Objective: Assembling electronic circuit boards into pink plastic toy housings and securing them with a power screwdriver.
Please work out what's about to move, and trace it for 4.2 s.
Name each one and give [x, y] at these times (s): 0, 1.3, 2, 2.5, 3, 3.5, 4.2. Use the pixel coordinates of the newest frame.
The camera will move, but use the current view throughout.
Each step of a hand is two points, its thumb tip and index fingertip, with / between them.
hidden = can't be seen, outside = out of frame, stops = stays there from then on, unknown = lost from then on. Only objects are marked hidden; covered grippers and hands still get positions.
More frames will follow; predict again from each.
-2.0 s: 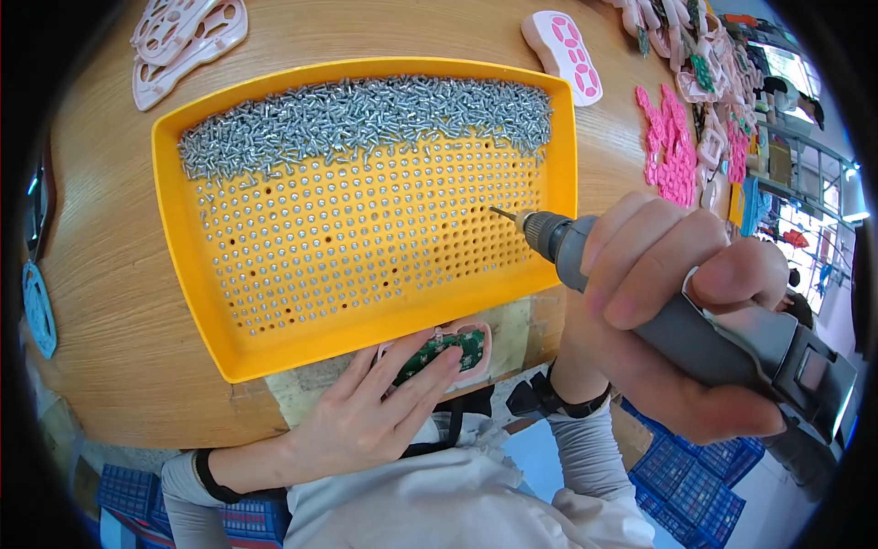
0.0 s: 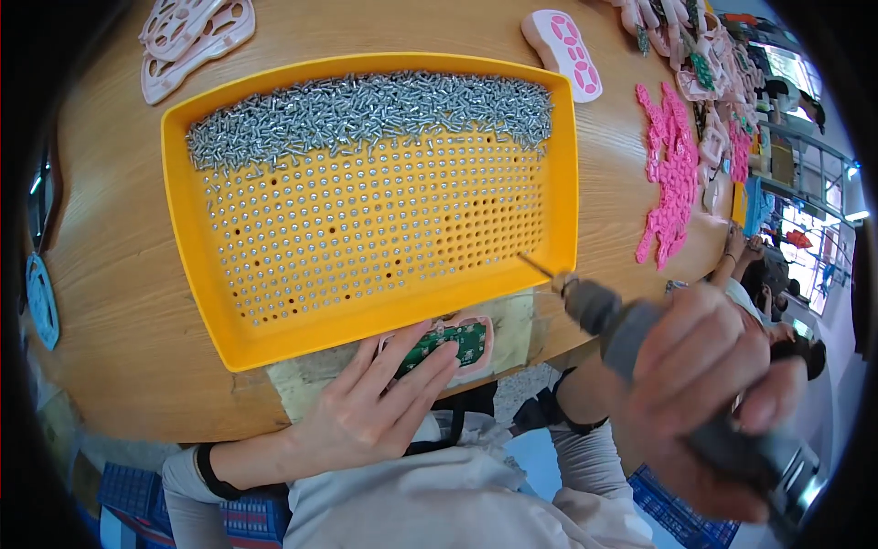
grey power screwdriver: [672, 377] [547, 533] [510, 537] [463, 543] outside outside [779, 276]
pink toy housing with green circuit board: [442, 347] [446, 353] [436, 353] [442, 354] [442, 354] [444, 364] [485, 467]
left hand: [415, 396]/[440, 365] [410, 393]/[442, 358] [403, 392]/[416, 328] [405, 391]/[415, 328] [410, 389]/[418, 327] [421, 394]/[420, 330] [461, 490]/[428, 447]
right hand: [722, 533]/[753, 424] outside outside outside/[543, 546] outside outside/[682, 522] [707, 247]/[745, 217]

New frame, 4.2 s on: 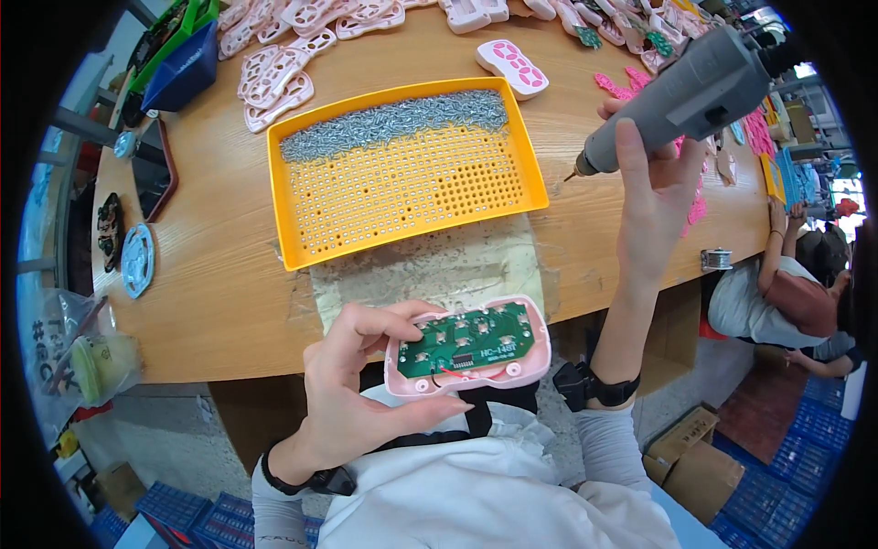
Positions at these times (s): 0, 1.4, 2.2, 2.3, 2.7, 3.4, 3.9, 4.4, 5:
grey power screwdriver: [679, 99] [636, 15] stops
pink toy housing with green circuit board: [466, 346] [525, 480] [520, 460] [516, 454] [496, 417] [474, 288] stops
left hand: [459, 403]/[417, 324] [436, 529]/[386, 286] [428, 509]/[381, 298] [427, 506]/[380, 297] [434, 479]/[376, 299] [415, 331]/[388, 267] [333, 165]/[333, 114] [469, 412]/[508, 404] [463, 401]/[476, 383]
right hand: [622, 126]/[662, 99] [574, 486]/[613, 456] [540, 449]/[596, 455] [535, 441]/[599, 447] [530, 378]/[588, 386] unknown

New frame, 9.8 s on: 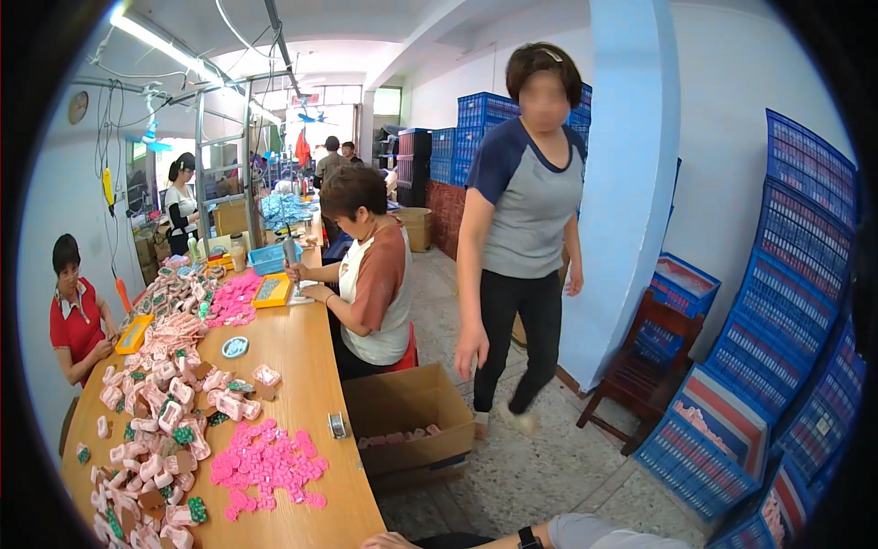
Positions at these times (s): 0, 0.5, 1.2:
right hand: outside outside [450, 548]/[439, 535]

